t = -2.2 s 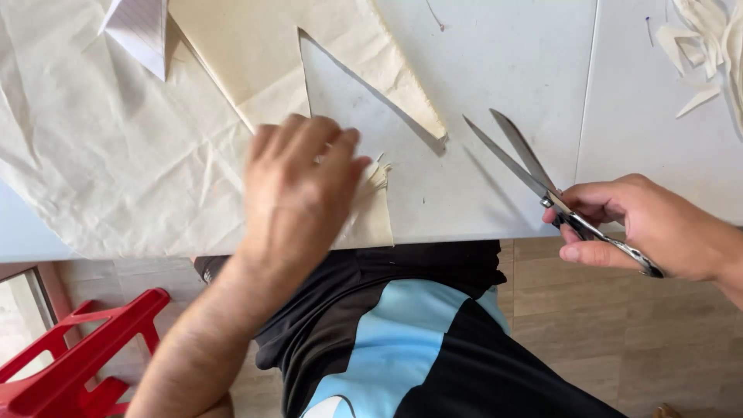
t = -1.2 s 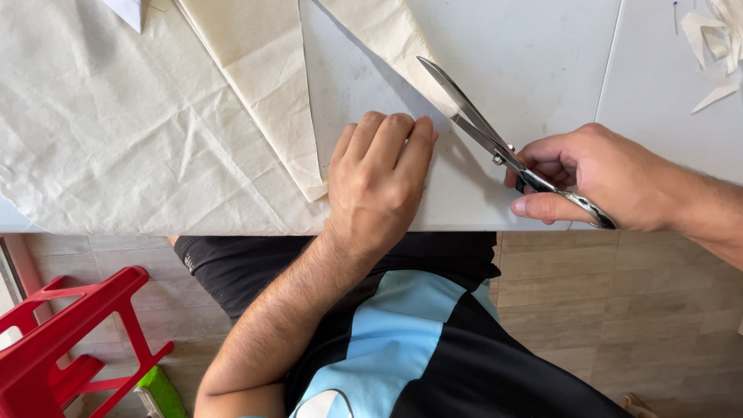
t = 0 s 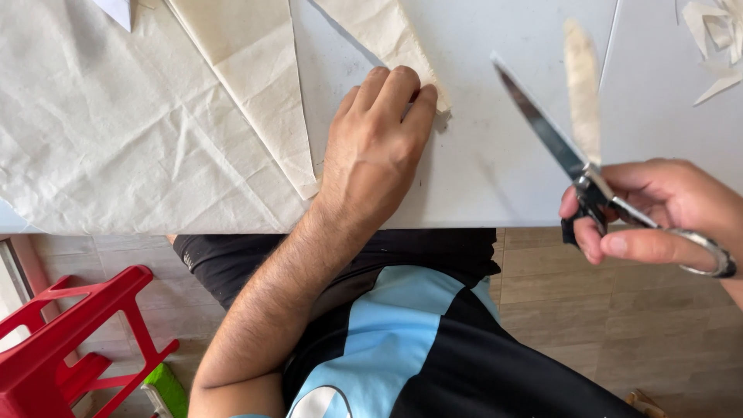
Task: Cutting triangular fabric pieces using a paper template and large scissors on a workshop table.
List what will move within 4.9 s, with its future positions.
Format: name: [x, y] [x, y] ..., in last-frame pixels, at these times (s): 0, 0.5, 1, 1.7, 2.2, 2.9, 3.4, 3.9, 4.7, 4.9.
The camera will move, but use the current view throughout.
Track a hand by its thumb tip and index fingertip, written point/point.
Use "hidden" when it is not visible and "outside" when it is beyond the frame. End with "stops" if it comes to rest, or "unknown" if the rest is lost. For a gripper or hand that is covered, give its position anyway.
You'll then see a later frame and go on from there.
large metal scissors: [594, 188] [521, 57] [507, 55] [510, 59] [531, 76] [595, 164] [575, 196] [550, 182] [521, 166] [516, 158]
folded cream fabric with V-shaped cutout: [265, 26] [266, 21] [268, 30] [266, 32] [268, 31] [254, 16] [290, 138] [275, 127] [379, 36] [384, 36]
left hand: [400, 95]/[418, 93] [407, 85]/[406, 111] [430, 86]/[421, 107] [421, 102]/[415, 117] [410, 99]/[409, 127] [397, 63]/[407, 74] [426, 99]/[426, 92] [439, 96]/[450, 85] [447, 109]/[474, 93] [450, 105]/[480, 92]
right hand: [597, 241]/[561, 221] [501, 100]/[492, 79] [484, 95]/[482, 78] [493, 104]/[493, 86] [519, 132]/[517, 105] [610, 218]/[581, 189] [595, 249]/[569, 220] [569, 233]/[545, 201] [530, 217]/[514, 185] [520, 210]/[511, 175]

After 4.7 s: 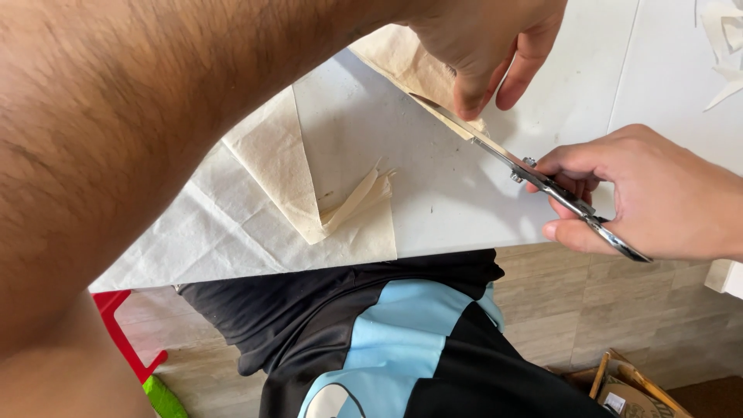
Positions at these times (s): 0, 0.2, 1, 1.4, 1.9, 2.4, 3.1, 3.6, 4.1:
large metal scissors: [534, 176] [529, 170] [527, 168] [530, 170] [518, 161] [524, 159] [511, 156] [508, 159] [495, 156]
folded cream fabric with V-shaped cutout: [395, 58] [402, 57] [410, 57] [410, 61] [412, 63] [417, 61] outside outside outside
left hand: [461, 125]/[488, 105] [463, 120]/[494, 103] [466, 124]/[490, 101] [459, 116]/[488, 102] [470, 125]/[497, 104] [471, 122]/[503, 101] [489, 110]/[508, 93] [430, 51]/[466, 40] [431, 58]/[463, 41]
right hand: [545, 231]/[525, 195] [537, 226]/[523, 186] [532, 219]/[531, 191] [540, 215]/[542, 196] [525, 210]/[523, 182] [541, 203]/[541, 187] [528, 195]/[544, 189] [526, 197]/[521, 183] [509, 194]/[528, 186]

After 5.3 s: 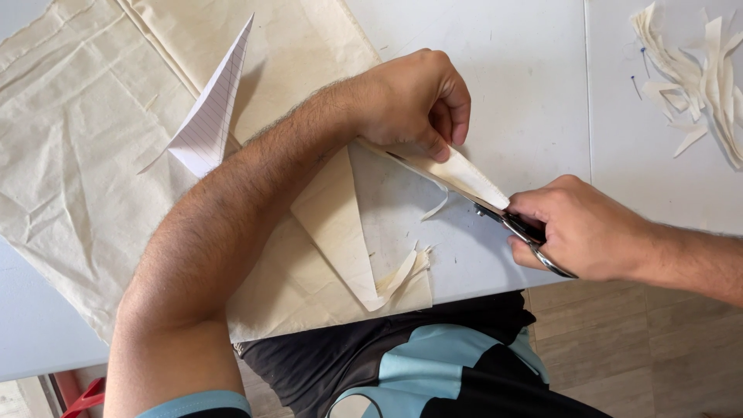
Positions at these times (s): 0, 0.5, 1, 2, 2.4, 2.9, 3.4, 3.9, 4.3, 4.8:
large metal scissors: [493, 212] [485, 210] [478, 205] [475, 205] [479, 208] [473, 210] [463, 204] [465, 210] [460, 204] [455, 200]
folded cream fabric with V-shaped cutout: [300, 64] [304, 66] [309, 68] [311, 72] [312, 73] [313, 75] [310, 78] [311, 80] stops
left hand: [438, 161]/[452, 147] [442, 164]/[457, 150] [446, 167]/[460, 153] [447, 169]/[462, 156] [448, 169]/[464, 156] [452, 173]/[465, 159] [450, 171]/[465, 162] [450, 156]/[465, 167] [453, 159]/[467, 167] [439, 145]/[471, 162]
right hand: [519, 244]/[552, 235] [504, 243]/[539, 236] [495, 245]/[534, 231] [497, 240]/[533, 226] [508, 241]/[542, 227] [508, 238]/[537, 229] [487, 236]/[521, 224] [491, 242]/[511, 231] [478, 235]/[508, 223] [466, 232]/[490, 225]

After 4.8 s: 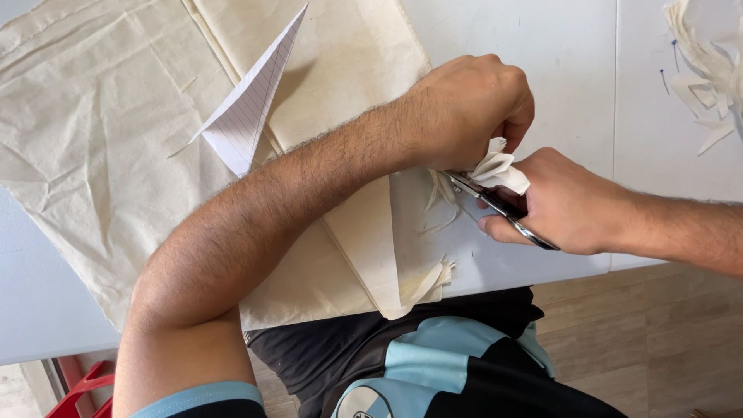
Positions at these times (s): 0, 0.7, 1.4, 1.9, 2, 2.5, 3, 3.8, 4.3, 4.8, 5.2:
large metal scissors: [476, 192] [471, 190] [468, 193] [463, 192] [463, 192] [486, 208] [595, 281] [564, 231] [550, 232] [545, 229] [516, 187]
folded cream fabric with V-shaped cutout: [346, 67] [341, 72] [339, 77] [340, 81] [340, 81] [339, 68] [430, 97] stops
bunch of thin cream fabric strips: [441, 200] [441, 200] [441, 200] [441, 200] [441, 200] [441, 200] [441, 200] [477, 229] [469, 216] [441, 165] [423, 134]
left hand: [464, 135]/[496, 153] [471, 132]/[497, 149] [466, 126]/[504, 148] [476, 131]/[504, 145] [477, 132]/[505, 146] [474, 146]/[495, 135] [426, 147]/[422, 147] [424, 158]/[416, 170] [422, 161]/[415, 183] [391, 145]/[398, 143] [386, 127]/[389, 114]
right hand: [487, 225]/[512, 217] [481, 222]/[526, 211] [487, 220]/[517, 216] [463, 231]/[492, 222] [468, 230]/[499, 221] [501, 250]/[520, 237] [618, 327]/[592, 310] [571, 278]/[562, 258] [565, 275]/[561, 266] [562, 272]/[556, 263] [540, 218]/[548, 192]

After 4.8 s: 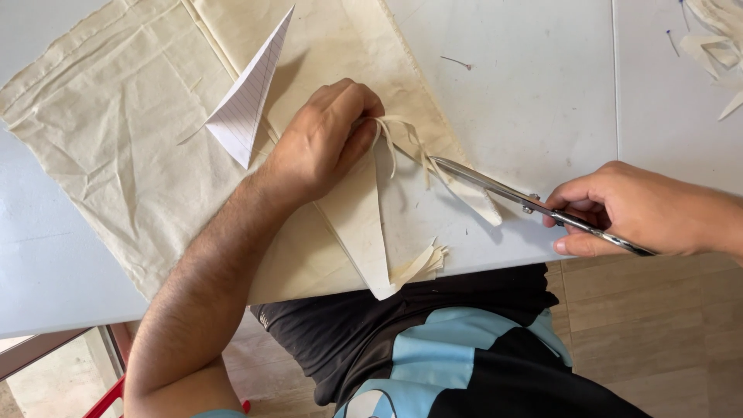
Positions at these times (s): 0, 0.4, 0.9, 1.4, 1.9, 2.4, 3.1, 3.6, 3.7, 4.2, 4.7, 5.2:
large metal scissors: [539, 207] [505, 166] [432, 131] [422, 124] [430, 124] [549, 103] [641, 113] [586, 143] [579, 148] [515, 199] [440, 176] [379, 173]
folded cream fabric with V-shaped cutout: [342, 67] [342, 67] [342, 67] [342, 67] [342, 67] [342, 67] [353, 104] [289, 134] [270, 142] [227, 167] [222, 160] [224, 153]
bunch of thin cream fabric strips: [397, 137] [386, 108] [389, 111] [370, 103] [367, 91] [154, 96] hidden hidden hidden outside stops
left hand: [364, 126]/[369, 123] [360, 109]/[358, 95] [373, 114]/[372, 112] [364, 108]/[361, 108] [351, 99]/[346, 106] [152, 68]/[135, 84] [419, 222]/[353, 150] [314, 249]/[285, 171] [280, 266]/[263, 176] [313, 330]/[273, 250] [298, 314]/[288, 277] [297, 315]/[287, 280]
right hand: [555, 250]/[551, 242] [531, 195]/[538, 168] [467, 151]/[479, 127] [456, 128]/[483, 124] [466, 133]/[487, 124] [570, 136]/[589, 122] [622, 155]/[636, 124] [579, 184]/[588, 150] [574, 190]/[582, 157] [535, 242]/[519, 224] [464, 214]/[458, 204] [408, 211]/[409, 200]

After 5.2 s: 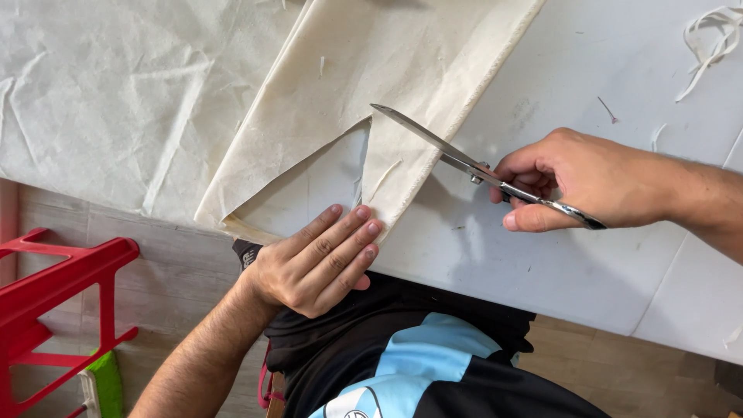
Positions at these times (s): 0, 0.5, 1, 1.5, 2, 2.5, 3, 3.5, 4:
large metal scissors: [488, 176] [492, 176] [503, 172] [498, 178] [484, 176] [486, 178] [491, 182] [503, 189] [485, 181]
left hand: [368, 287]/[375, 245] [429, 251]/[390, 194] [401, 173]/[353, 110] [389, 154]/[341, 76] [388, 167]/[326, 80] [389, 170]/[325, 83] [391, 173]/[323, 82] [388, 171]/[315, 77] [397, 175]/[306, 84]
right hand: [504, 227]/[500, 216] [510, 225]/[506, 215] [522, 225]/[512, 206] [518, 230]/[509, 213] [502, 227]/[494, 213] [501, 229]/[500, 216] [508, 226]/[515, 220] [534, 223]/[530, 224] [502, 228]/[500, 212]

